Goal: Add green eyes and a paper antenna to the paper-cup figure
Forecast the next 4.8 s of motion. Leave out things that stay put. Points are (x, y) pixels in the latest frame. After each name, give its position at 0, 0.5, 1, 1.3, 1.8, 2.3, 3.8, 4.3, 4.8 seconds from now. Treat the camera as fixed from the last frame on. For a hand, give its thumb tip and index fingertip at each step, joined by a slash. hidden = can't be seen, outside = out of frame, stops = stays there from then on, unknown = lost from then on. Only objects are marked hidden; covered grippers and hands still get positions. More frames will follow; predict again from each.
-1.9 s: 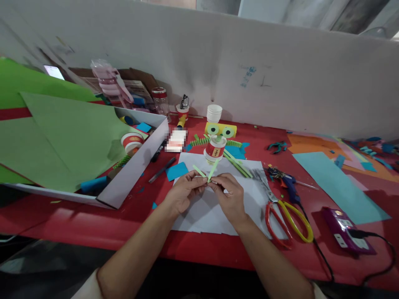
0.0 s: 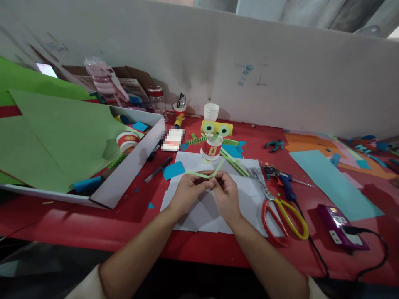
left hand: (215, 183)/(216, 175) (207, 178)/(207, 175) (205, 177)/(203, 175) (206, 179)/(205, 173) (208, 180)/(203, 176) stops

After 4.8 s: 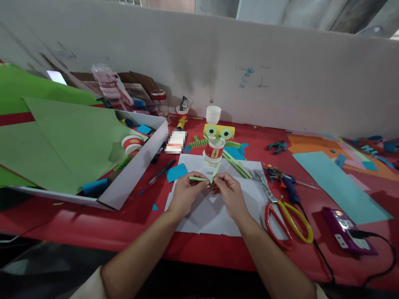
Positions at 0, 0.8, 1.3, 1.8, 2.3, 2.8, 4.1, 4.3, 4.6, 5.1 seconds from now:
left hand: (210, 182)/(206, 180) (210, 182)/(206, 180) (208, 179)/(201, 176) (209, 180)/(203, 171) (210, 181)/(202, 169) (209, 183)/(204, 171) (209, 181)/(209, 178) (209, 180)/(206, 179) (209, 180)/(206, 181) (209, 180)/(204, 183)
right hand: (214, 177)/(212, 181) (211, 179)/(210, 183) (208, 182)/(205, 178) (209, 181)/(208, 179) (210, 182)/(209, 182) (211, 180)/(210, 180) (209, 182)/(208, 182) stops

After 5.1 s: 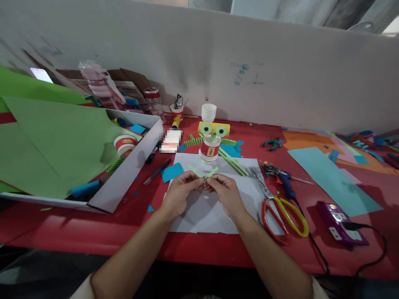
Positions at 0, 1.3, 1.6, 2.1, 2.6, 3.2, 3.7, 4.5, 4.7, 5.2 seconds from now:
right hand: (206, 179)/(204, 182) (207, 181)/(205, 182) (206, 182)/(202, 178) (205, 183)/(204, 173) (207, 182)/(204, 177) (207, 179)/(206, 177) (207, 180)/(205, 178) (205, 187)/(208, 185) (204, 184)/(208, 181) (206, 180)/(207, 176)

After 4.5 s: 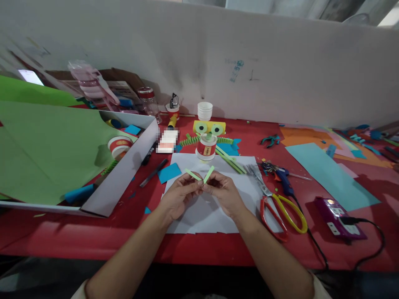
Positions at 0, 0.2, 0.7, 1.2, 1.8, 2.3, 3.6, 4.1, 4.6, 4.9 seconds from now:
left hand: (203, 182)/(199, 180) (203, 181)/(199, 178) (201, 176)/(197, 176) (204, 179)/(201, 180) (205, 182)/(200, 179) (204, 179)/(201, 177) (205, 180)/(200, 179) (203, 178)/(198, 177) (202, 180)/(197, 170) (200, 181)/(199, 172)
right hand: (201, 187)/(205, 185) (200, 184)/(205, 181) (203, 180)/(203, 176) (205, 177)/(205, 176) (203, 181)/(204, 180) (204, 179)/(202, 178) (205, 176)/(206, 183) (204, 177)/(201, 179) stops

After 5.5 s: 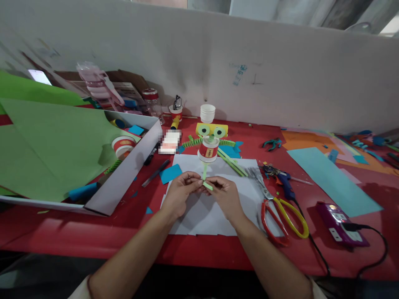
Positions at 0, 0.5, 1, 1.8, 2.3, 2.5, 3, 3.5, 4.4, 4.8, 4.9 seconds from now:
folded light green paper strips: (204, 183) (205, 177) (204, 179) (205, 179) (210, 176) stops
left hand: (205, 181)/(200, 179) (204, 179)/(201, 173) (204, 178)/(200, 178) (207, 182)/(200, 174) (212, 180)/(211, 172) (210, 177)/(208, 172) (208, 176)/(204, 173) (210, 175)/(205, 173) (206, 173)/(205, 172) (207, 176)/(205, 172) (208, 177)/(205, 173)
right hand: (204, 183)/(203, 183) (206, 180)/(203, 175) (206, 180)/(203, 177) (204, 185)/(204, 183) (210, 180)/(209, 181) (209, 178)/(209, 179) (207, 173)/(207, 178) (210, 172)/(210, 178) (209, 174)/(208, 172) (209, 174)/(208, 175) (208, 175)/(207, 176)

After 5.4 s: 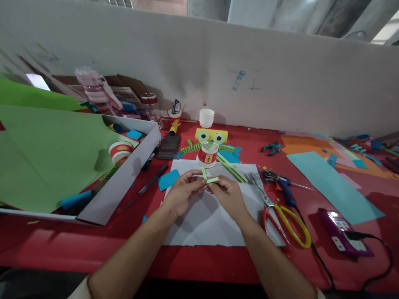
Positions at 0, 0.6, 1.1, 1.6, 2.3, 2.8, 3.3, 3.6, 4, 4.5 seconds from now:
left hand: (207, 181)/(203, 174) (208, 185)/(205, 176) (210, 186)/(205, 178) (211, 186)/(209, 181) (208, 182)/(204, 179) (208, 183)/(202, 183) (211, 185)/(204, 185) (209, 184)/(202, 185) (207, 184)/(202, 176) (208, 183)/(201, 174)

